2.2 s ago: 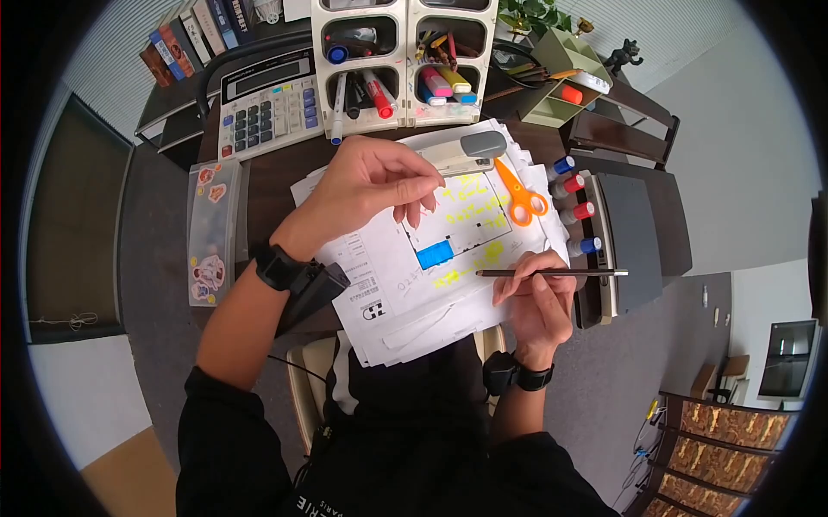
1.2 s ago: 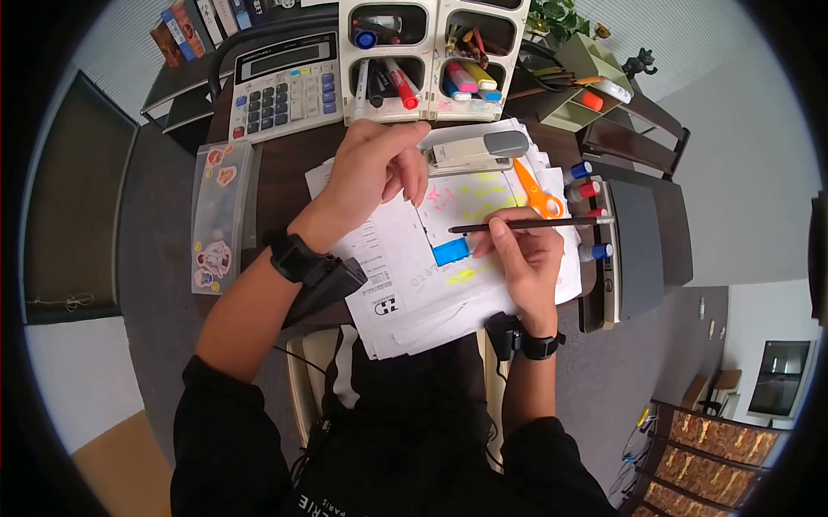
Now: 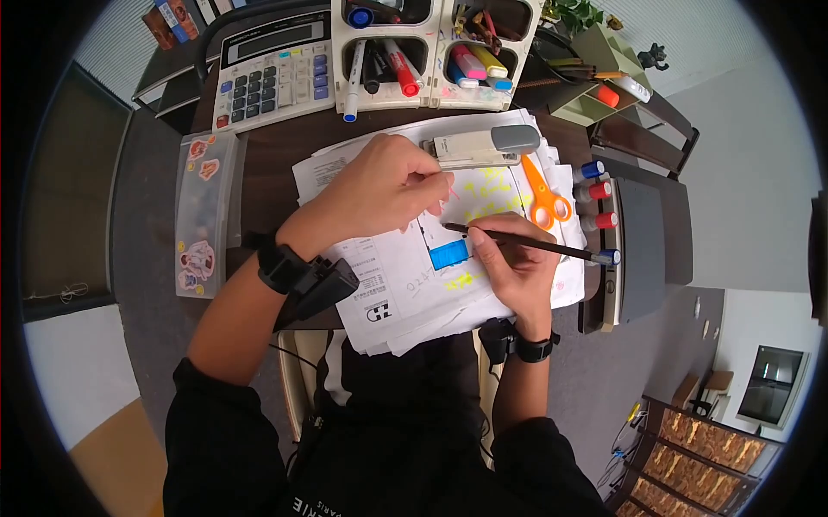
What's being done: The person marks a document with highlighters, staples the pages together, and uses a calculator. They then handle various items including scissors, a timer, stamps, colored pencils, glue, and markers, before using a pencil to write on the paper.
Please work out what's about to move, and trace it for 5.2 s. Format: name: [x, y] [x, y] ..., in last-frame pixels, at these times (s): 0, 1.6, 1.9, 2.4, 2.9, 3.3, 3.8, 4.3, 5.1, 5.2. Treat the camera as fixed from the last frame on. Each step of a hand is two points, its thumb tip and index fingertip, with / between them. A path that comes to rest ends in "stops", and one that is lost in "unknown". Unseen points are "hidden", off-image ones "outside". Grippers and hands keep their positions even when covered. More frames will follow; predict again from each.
black pencil: [528, 242] [523, 240] [522, 240] [522, 240] [522, 240] [522, 239] [523, 240] [522, 239] [534, 254] [526, 259]

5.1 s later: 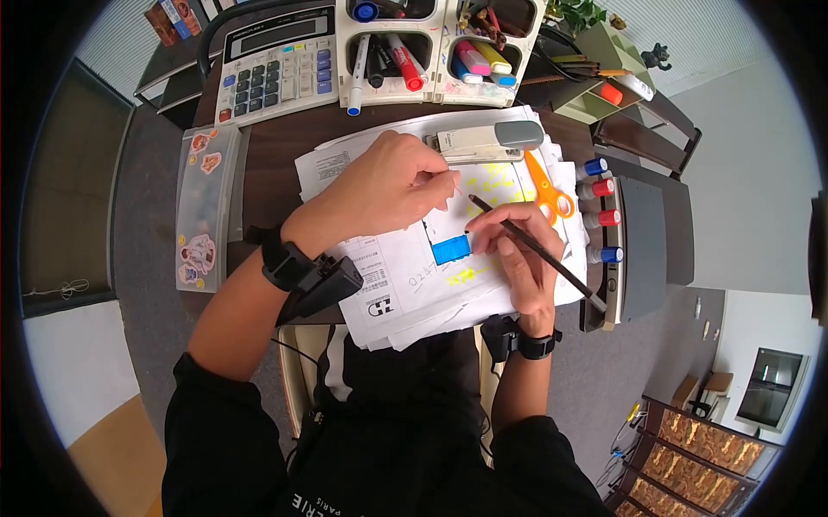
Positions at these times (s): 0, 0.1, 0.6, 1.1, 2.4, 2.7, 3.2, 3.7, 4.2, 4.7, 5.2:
black pencil: [537, 249] [529, 255] [548, 228] [552, 228] [532, 244] [535, 229] [529, 237] [527, 235] [533, 234] stops
right hand: [501, 233]/[489, 226] [491, 231]/[485, 222] [488, 223]/[480, 214] [502, 225]/[493, 217] [472, 233]/[473, 220] [472, 226]/[474, 217] [465, 228]/[468, 221] [463, 226]/[467, 221] [468, 228]/[472, 226] stops

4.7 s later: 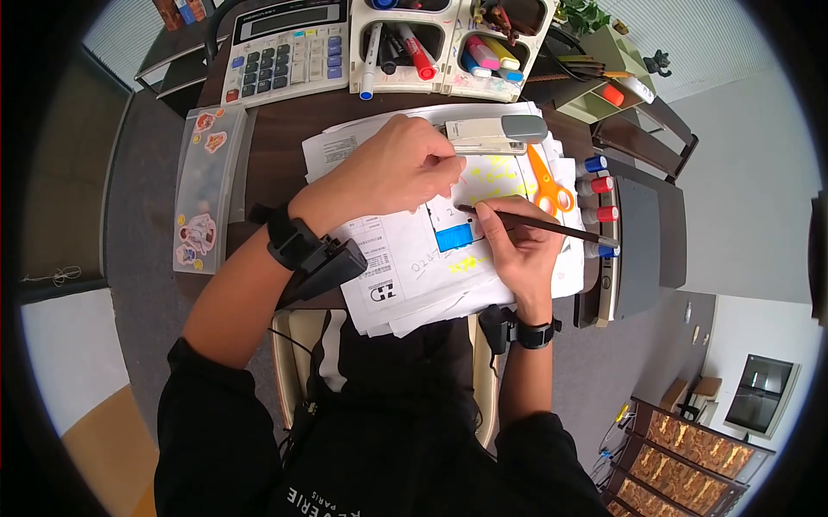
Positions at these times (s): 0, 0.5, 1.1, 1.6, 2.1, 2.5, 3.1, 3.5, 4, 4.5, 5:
black pencil: [538, 224] [539, 224] [547, 222] [560, 218] [566, 232] [568, 229] [565, 232] [563, 231] [569, 231] [569, 233] [577, 236]
right hand: [478, 213]/[481, 207] [478, 213]/[481, 211] [484, 213]/[486, 210] [504, 206]/[503, 204] [524, 215]/[510, 210] [519, 211]/[517, 200] [510, 227]/[512, 222] [508, 225]/[511, 222] [517, 219]/[518, 218] [521, 220]/[521, 220] [540, 222]/[542, 219]

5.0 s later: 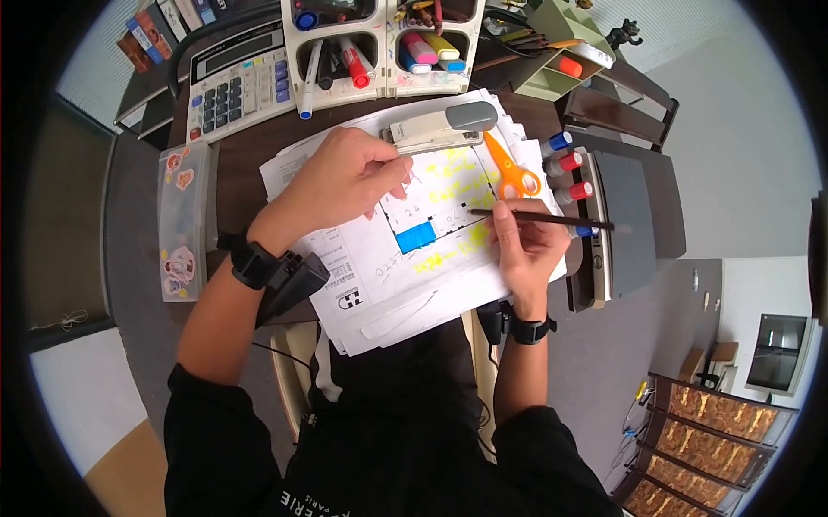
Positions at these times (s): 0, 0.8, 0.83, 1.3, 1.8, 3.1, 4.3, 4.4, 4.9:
black pencil: [542, 218] [585, 227] [583, 225] [564, 213] [556, 204] [544, 202] [544, 219] [548, 216] [537, 225]
left hand: [409, 166]/[401, 186] [354, 250]/[354, 245] [351, 267]/[354, 257] [349, 289]/[352, 255] [346, 287]/[354, 255] [341, 290]/[339, 259] [336, 290]/[334, 262] stops
right hand: [499, 209]/[503, 206] [557, 202]/[551, 200] [555, 202]/[548, 200] [542, 210]/[537, 212] [528, 210]/[523, 214] [509, 202]/[505, 205] [512, 197]/[512, 178] stops

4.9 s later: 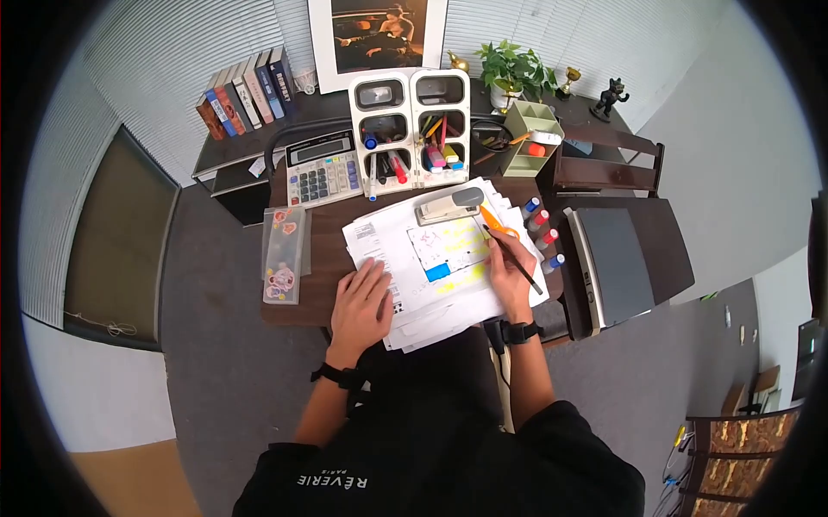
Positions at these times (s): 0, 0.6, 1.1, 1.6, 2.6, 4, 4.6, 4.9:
black pencil: [512, 258] [518, 260] [514, 261] [483, 250] [479, 259] [503, 264] [509, 244] [494, 245]
right hand: [491, 242]/[492, 233] [500, 238]/[500, 229] [490, 246]/[490, 240] [449, 256]/[448, 253] [448, 261]/[448, 259] [490, 250]/[482, 234] [492, 238]/[489, 229] [463, 249]/[463, 244]

